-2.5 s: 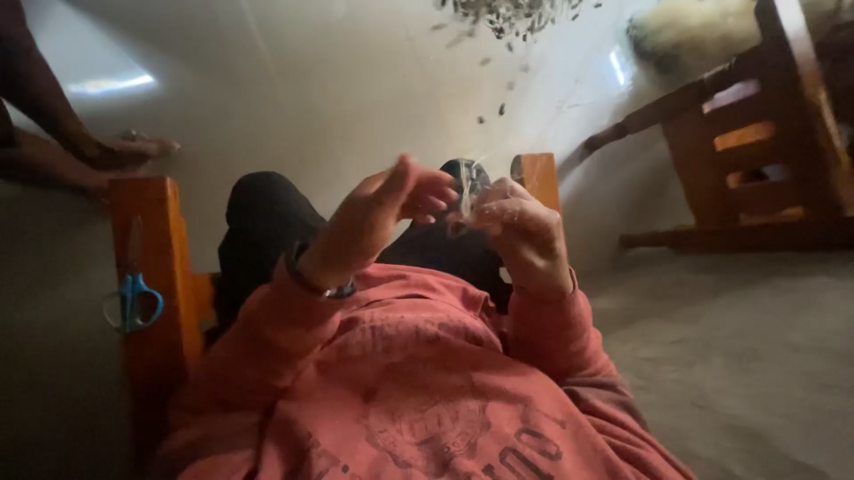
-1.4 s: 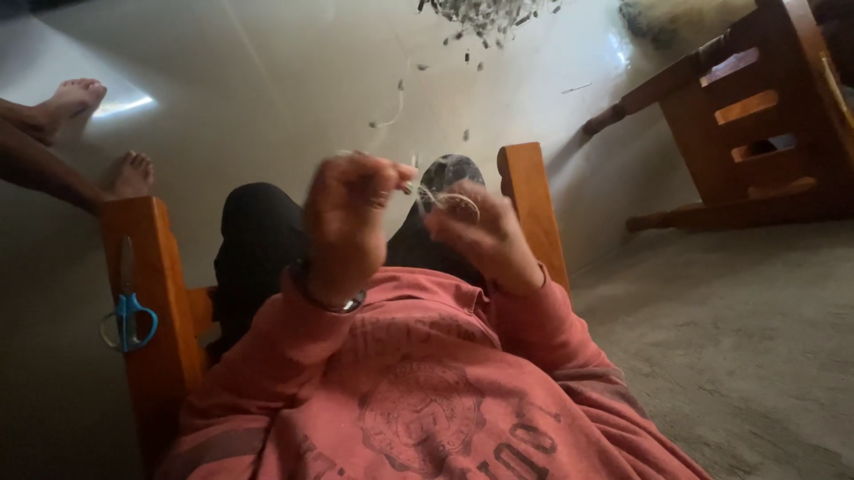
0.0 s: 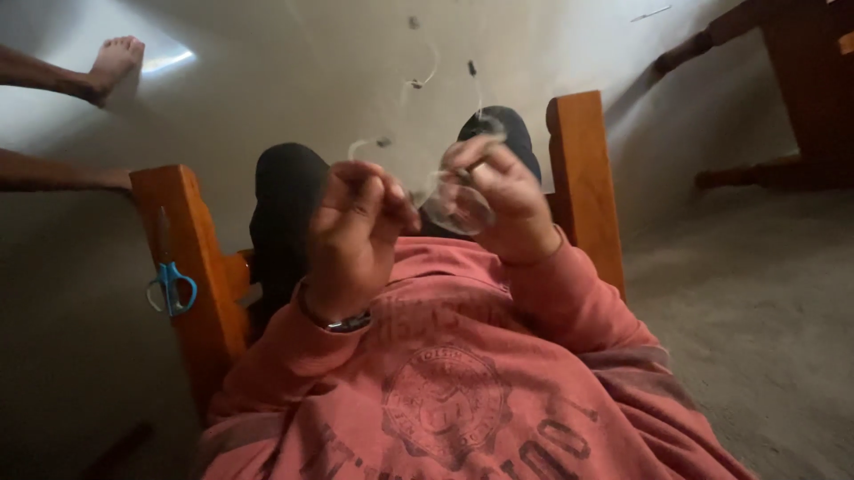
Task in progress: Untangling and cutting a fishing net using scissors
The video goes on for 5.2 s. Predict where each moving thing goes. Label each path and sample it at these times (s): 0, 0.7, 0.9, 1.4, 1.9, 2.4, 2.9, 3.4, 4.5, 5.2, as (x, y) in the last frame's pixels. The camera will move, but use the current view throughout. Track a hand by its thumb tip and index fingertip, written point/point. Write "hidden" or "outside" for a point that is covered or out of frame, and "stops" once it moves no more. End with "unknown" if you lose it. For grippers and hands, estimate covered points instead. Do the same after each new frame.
clear fishing net with white cord and small weights: (434, 167) (423, 177) (425, 178) (436, 171) (445, 174) (442, 177) (447, 168) (434, 159) (458, 165) (406, 126)
left hand: (372, 183)/(371, 178) (351, 185)/(346, 177) (359, 185)/(350, 173) (375, 198)/(367, 178) (393, 217)/(398, 179) (350, 225)/(354, 214) (394, 237)/(378, 200) (397, 216)/(379, 209) (365, 169)/(396, 179) (268, 162)/(259, 160)
right hand: (475, 168)/(461, 162) (540, 143)/(518, 158) (535, 144)/(513, 161) (438, 230)/(437, 216) (484, 179)/(476, 183) (470, 186)/(463, 189) (474, 190)/(469, 193) (477, 199)/(469, 200) (502, 204)/(485, 194) (554, 150)/(544, 146)

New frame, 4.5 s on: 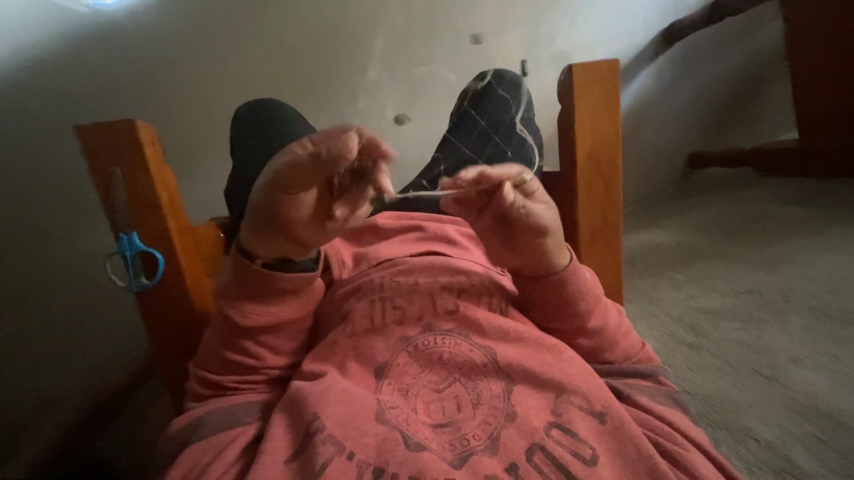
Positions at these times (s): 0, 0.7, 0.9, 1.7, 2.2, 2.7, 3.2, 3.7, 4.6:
clear fishing net with white cord and small weights: (460, 140) (403, 92) (402, 87) (397, 45) (359, 98) (256, 130) (272, 60) (316, 109) (330, 93)
left hand: (354, 143)/(390, 154) (237, 134)/(225, 131) (250, 143)/(230, 139) (169, 188)/(118, 99) (298, 181)/(316, 133) (273, 154)/(222, 99) outside (198, 264)/(172, 226) outside
right hand: (506, 185)/(488, 174) (565, 125)/(554, 121) (573, 122)/(562, 119) (535, 169)/(526, 165) (223, 342)/(159, 302) (86, 470)/(12, 448) (32, 332)/outside (417, 75)/(359, 101) outside

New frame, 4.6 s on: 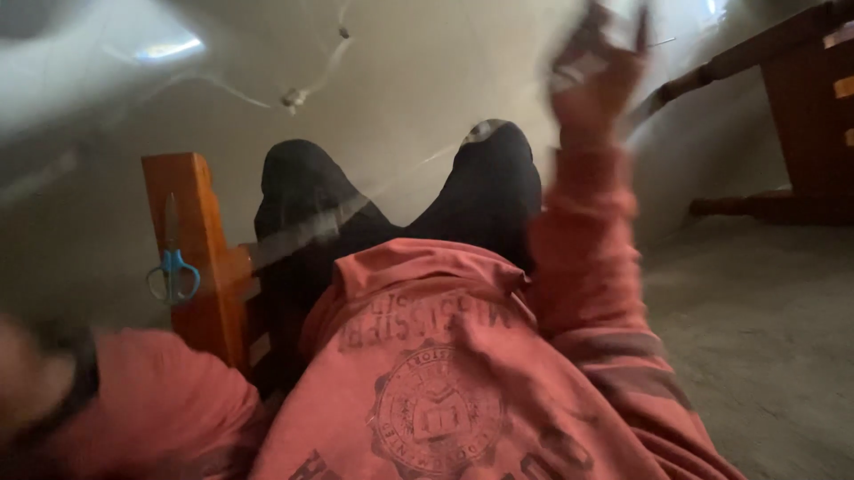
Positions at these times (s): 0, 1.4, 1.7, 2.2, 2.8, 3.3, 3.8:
clear fishing net with white cord and small weights: (374, 133) (494, 127) (520, 123) (467, 86) (484, 115) (405, 119) (432, 111)
left hand: (4, 254)/outside (371, 141)/(408, 163) (457, 172)/(481, 179) (229, 206)/(242, 202) (364, 168)/(370, 176) (444, 144)/(443, 117) (363, 162)/(400, 184)
right hand: (646, 8)/(612, 5) (541, 186)/(531, 197) (496, 189)/(473, 200) (634, 43)/(597, 40) (507, 142)/(453, 152) (372, 261)/(354, 265) (477, 108)/(449, 120)

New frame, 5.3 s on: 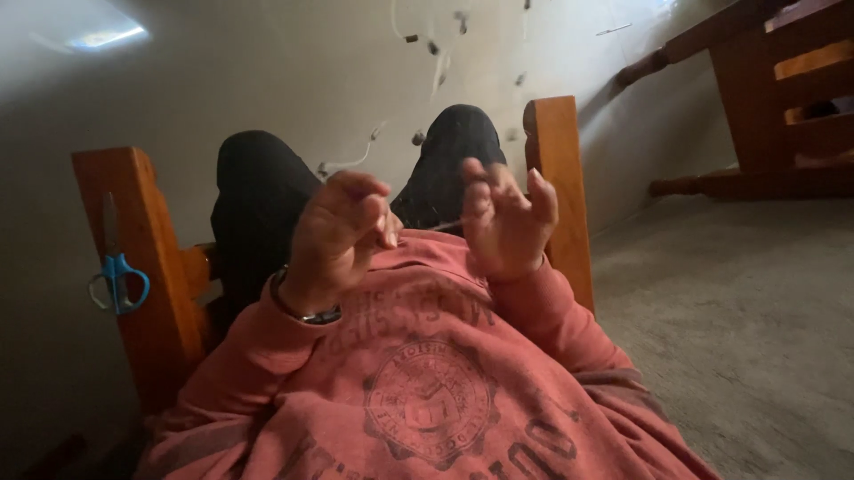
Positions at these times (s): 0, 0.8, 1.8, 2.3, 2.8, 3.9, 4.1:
clear fishing net with white cord and small weights: (420, 113) (432, 120) (437, 127) (457, 161) (348, 71) (409, 140) (405, 146)
left hand: (374, 205)/(381, 192) (407, 214)/(413, 200) (375, 211)/(390, 211) (377, 370)/(370, 366) (71, 157)/(117, 129) (333, 200)/(370, 210) (333, 203)/(367, 194)
right hand: (531, 177)/(503, 196) (425, 194)/(429, 173) (532, 164)/(502, 128) (546, 85)/(505, 77) (507, 77)/(514, 54) (424, 165)/(427, 179) (469, 198)/(450, 224)

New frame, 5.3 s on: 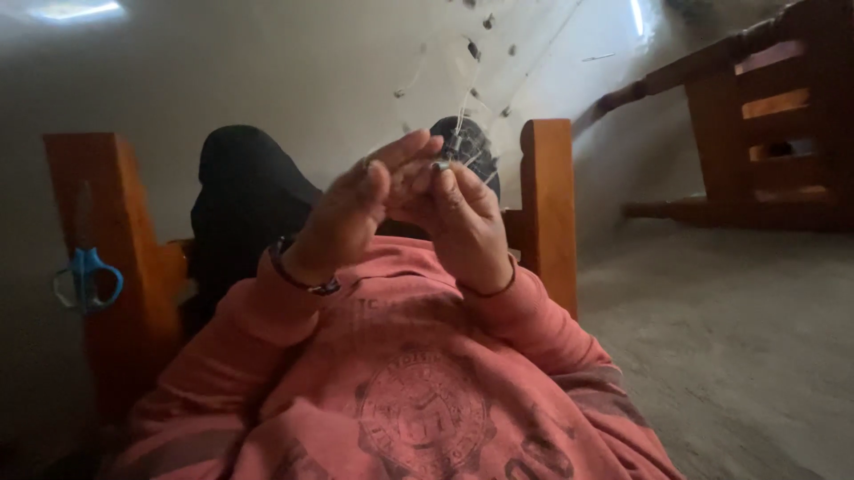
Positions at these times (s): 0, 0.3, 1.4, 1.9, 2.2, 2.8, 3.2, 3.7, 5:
clear fishing net with white cord and small weights: (454, 113) (434, 128) (423, 112) (438, 101) (411, 65) (395, 139) (360, 107) (369, 113) (412, 110)
left hand: (388, 198)/(426, 176) (362, 172)/(386, 160) unknown
right hand: (446, 173)/(422, 193) (468, 205)/(433, 229) (751, 169)/(720, 156) (755, 165)/(719, 157) (668, 175)/(656, 183) (245, 441)/(170, 424) outside (292, 339)/(290, 241) (446, 154)/(453, 138)

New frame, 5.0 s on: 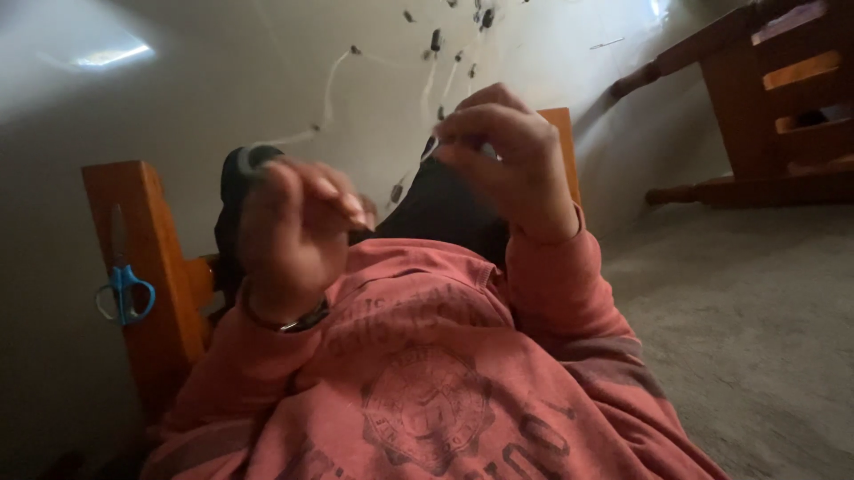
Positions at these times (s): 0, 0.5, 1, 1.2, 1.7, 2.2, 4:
clear fishing net with white cord and small weights: (394, 107) (405, 115) (384, 108) (441, 49) (406, 109) (424, 63) (367, 76)
left hand: (281, 173)/(326, 200) (301, 274)/(354, 277) (66, 286)/(57, 305) (183, 201)/(149, 201) (424, 130)/(402, 101) (257, 213)/(344, 190) outside
right hand: (434, 147)/(439, 131) (459, 133)/(437, 182) (518, 62)/(501, 96) (451, 141)/(422, 160) (299, 420)/(246, 385) (426, 168)/(416, 204) (566, 159)/(550, 173)

